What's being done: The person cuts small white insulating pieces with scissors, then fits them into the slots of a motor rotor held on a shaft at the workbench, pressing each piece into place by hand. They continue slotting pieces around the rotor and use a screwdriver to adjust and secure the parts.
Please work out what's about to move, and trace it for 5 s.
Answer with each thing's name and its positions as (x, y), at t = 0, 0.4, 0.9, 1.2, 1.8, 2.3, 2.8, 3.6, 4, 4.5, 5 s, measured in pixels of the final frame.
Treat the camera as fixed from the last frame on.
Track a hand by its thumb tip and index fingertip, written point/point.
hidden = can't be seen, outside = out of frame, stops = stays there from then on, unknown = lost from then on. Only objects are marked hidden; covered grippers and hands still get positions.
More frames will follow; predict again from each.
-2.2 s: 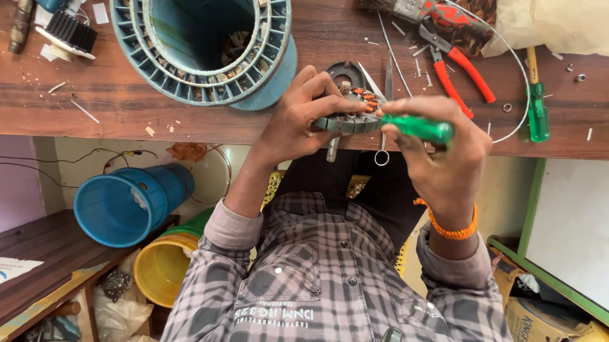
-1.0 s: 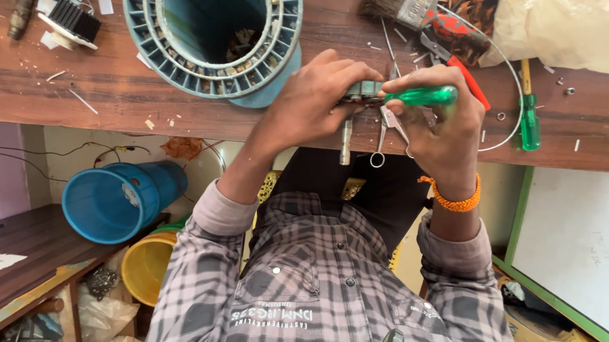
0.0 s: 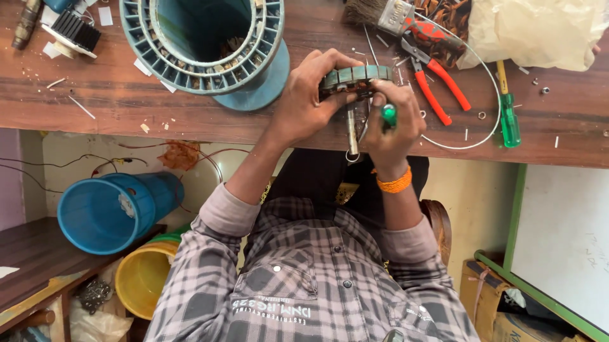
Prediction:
motor rotor with copper coils on a shaft: (355, 81) (349, 75) (357, 69) (358, 71) (357, 85) (347, 97) (356, 98) (351, 101) (350, 93) (342, 90) (342, 90)
green-handled screwdriver with bare steel shaft: (388, 112) (378, 115) (380, 115) (384, 109) (381, 123) hidden hidden hidden hidden hidden hidden
steel scissors: (362, 138) (362, 138) (362, 138) (362, 138) (362, 138) (362, 138) (362, 138) (362, 138) (362, 138) (367, 109) (379, 136)
left hand: (354, 96)/(357, 67) (343, 93)/(351, 63) (357, 84)/(352, 43) (351, 86)/(365, 56) (349, 94)/(356, 74) (339, 104)/(351, 83) (341, 100)/(369, 82) (326, 104)/(333, 90) (342, 105)/(340, 81) (164, 86)/(150, 80) (163, 75)/(150, 75)
right hand: (380, 94)/(381, 83) (367, 97)/(372, 82) (372, 89)/(375, 76) (371, 94)/(374, 88) (375, 101)/(375, 96) (385, 101)/(391, 73) (358, 111)/(357, 74) (346, 108)/(352, 82) (387, 133)/(389, 128) (353, 143)/(382, 127) (376, 173)/(409, 138)

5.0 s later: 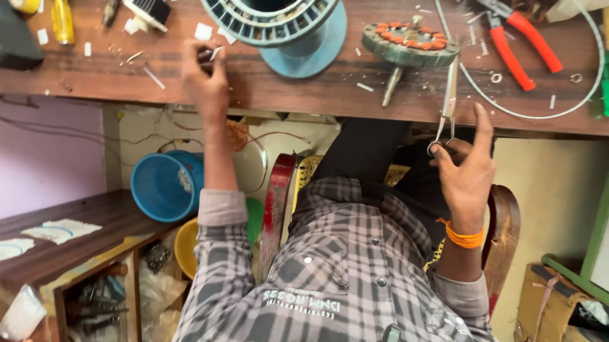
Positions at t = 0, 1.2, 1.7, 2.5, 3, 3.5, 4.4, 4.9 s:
steel scissors: (449, 103) (430, 168) (491, 132) (377, 164) (382, 160) (377, 160) (429, 158) (457, 150)
small white insulating piece: (213, 54) (386, 162) (386, 143) (369, 130) (372, 127) (366, 126) (347, 113) (369, 165)
left hand: (226, 46)/(214, 46) (388, 170)/(389, 158) (385, 148)/(393, 129) (366, 120)/(368, 118) (369, 116)/(372, 115) (362, 116)/(365, 116) (341, 106)/(346, 103) (370, 168)/(381, 123)
right hand: (438, 149)/(483, 109) (397, 170)/(406, 162) (398, 153)/(417, 138) (373, 229)/(360, 190) (379, 224)/(369, 190) (375, 226)/(362, 189) (397, 215)/(391, 192) (378, 168)/(388, 152)

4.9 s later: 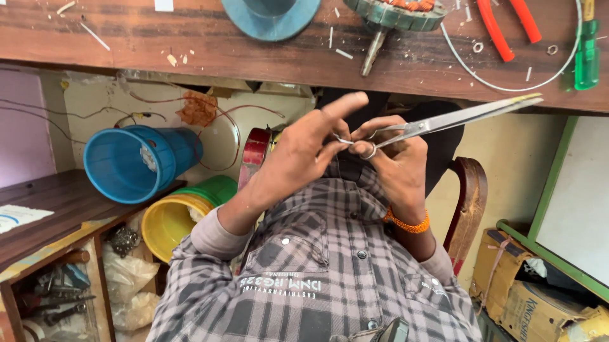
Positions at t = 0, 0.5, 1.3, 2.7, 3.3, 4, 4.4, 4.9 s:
steel scissors: (433, 124) (425, 123) (435, 139) (364, 142) (363, 139) (389, 127) (362, 138) (367, 135)
small white insulating piece: (344, 141) (365, 149) hidden (355, 105) (349, 103) (348, 76) (360, 92) (363, 105)
left hand: (344, 143)/(356, 95) (355, 152)/(380, 136) (359, 156)/(358, 151) (351, 95)/(355, 90) (348, 90)/(349, 90) (342, 76)/(335, 67) (352, 88)/(357, 77) (356, 98)/(359, 90)
right hand: (353, 144)/(363, 127) (366, 152)/(372, 140) (357, 156)/(370, 145) (354, 206)/(343, 173) (358, 198)/(356, 182) (359, 189)/(357, 151) (346, 200)/(341, 166) (349, 197)/(349, 173)

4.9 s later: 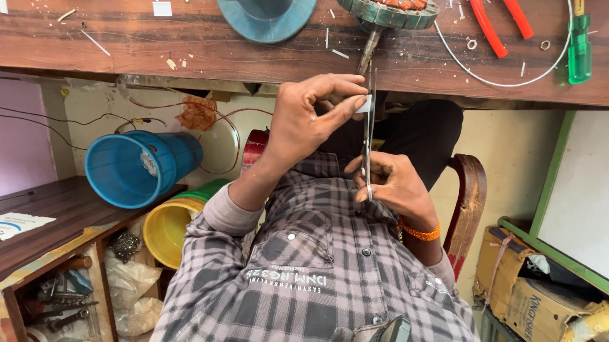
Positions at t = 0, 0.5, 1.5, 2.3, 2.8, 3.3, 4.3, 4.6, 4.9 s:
steel scissors: (368, 135) (416, 117) (453, 24) stops
small white insulating piece: (364, 105) (359, 87) (366, 116) (361, 142) (358, 134) (372, 119) (359, 124) (362, 131) (366, 123)
left hand: (356, 98)/(360, 90) (352, 84)/(360, 69) (358, 117)/(361, 117) (357, 142)/(356, 136) (359, 136)/(357, 127) (360, 117)/(365, 108) (354, 128)/(355, 121) (356, 131)/(355, 126) (361, 125)/(362, 119)
right hand: (352, 197)/(351, 173) (397, 163)/(397, 142) (372, 120)/(378, 112) (364, 143)/(370, 131) (361, 131)/(365, 126) (373, 121)/(384, 106) (356, 131)/(366, 128) (361, 133)/(368, 129) (368, 121)/(368, 111)

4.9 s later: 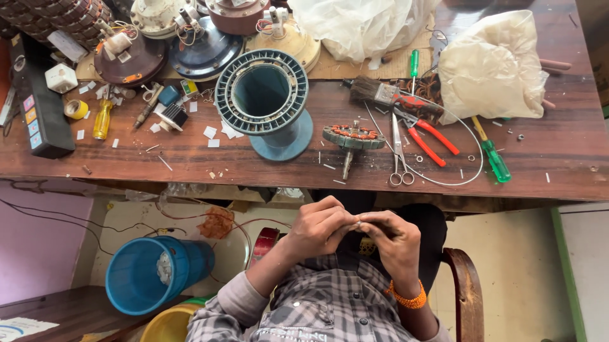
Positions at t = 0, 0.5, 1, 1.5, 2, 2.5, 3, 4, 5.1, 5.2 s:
motor rotor with copper coils on a shaft: (354, 137) (354, 137) (354, 137) (354, 137) (354, 137) (366, 138) (365, 132) (363, 108) (357, 114) (357, 115)
small white insulating piece: (359, 223) (357, 221) (356, 241) (348, 258) (377, 265) (443, 258) (418, 223) (364, 158) (379, 144) (378, 144)
left hand: (354, 224)/(354, 218) (353, 220)/(352, 217) (352, 250)/(356, 232) (343, 260)/(342, 250) (349, 180)/(368, 155) (350, 144)/(358, 109) (352, 149)/(359, 123) (359, 149)/(367, 123) (367, 148)/(374, 128) (368, 147)/(374, 128)
right hand: (362, 222)/(361, 215) (358, 217)/(363, 213) (360, 240)/(363, 237) (352, 255)/(357, 253) (380, 259)/(386, 260) (444, 257)/(449, 259) (422, 219)/(427, 217) (370, 154)/(374, 152) (388, 145)/(385, 136) (388, 145)/(383, 135)

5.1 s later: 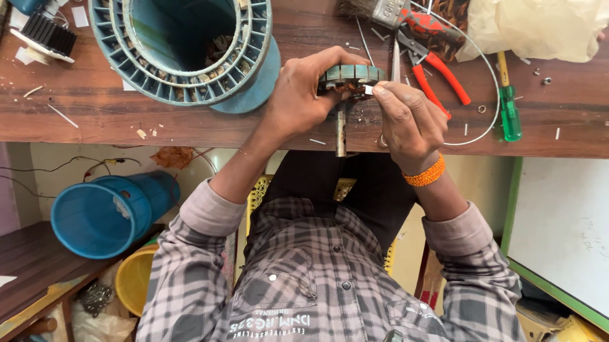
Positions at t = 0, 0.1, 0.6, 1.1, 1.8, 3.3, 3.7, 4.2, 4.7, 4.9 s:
motor rotor with copper coils on a shaft: (351, 79) (351, 80) (348, 79) (346, 84) (357, 83) (336, 97) (350, 92) (348, 108) (353, 81) (354, 88)
small white insulating piece: (368, 90) (366, 90) (358, 87) (362, 89) (356, 84) (371, 78) (362, 84) (361, 87) (361, 84) (361, 92)
left hand: (351, 91)/(362, 64) (352, 90)/(362, 64) (355, 91)/(365, 60) (345, 92)/(362, 57) (348, 91)/(339, 69) (344, 103)/(355, 83) (344, 99)/(345, 85) (348, 108)/(335, 68) (344, 83)/(348, 49) (349, 91)/(345, 71)
right hand: (378, 89)/(378, 82) (379, 90)/(375, 81) (374, 92)/(366, 80) (371, 90)/(375, 84) (371, 83)/(368, 81) (383, 81)/(385, 77) (374, 88)/(375, 83) (374, 91)/(375, 84) (375, 85)/(375, 85) (380, 93)/(374, 94)

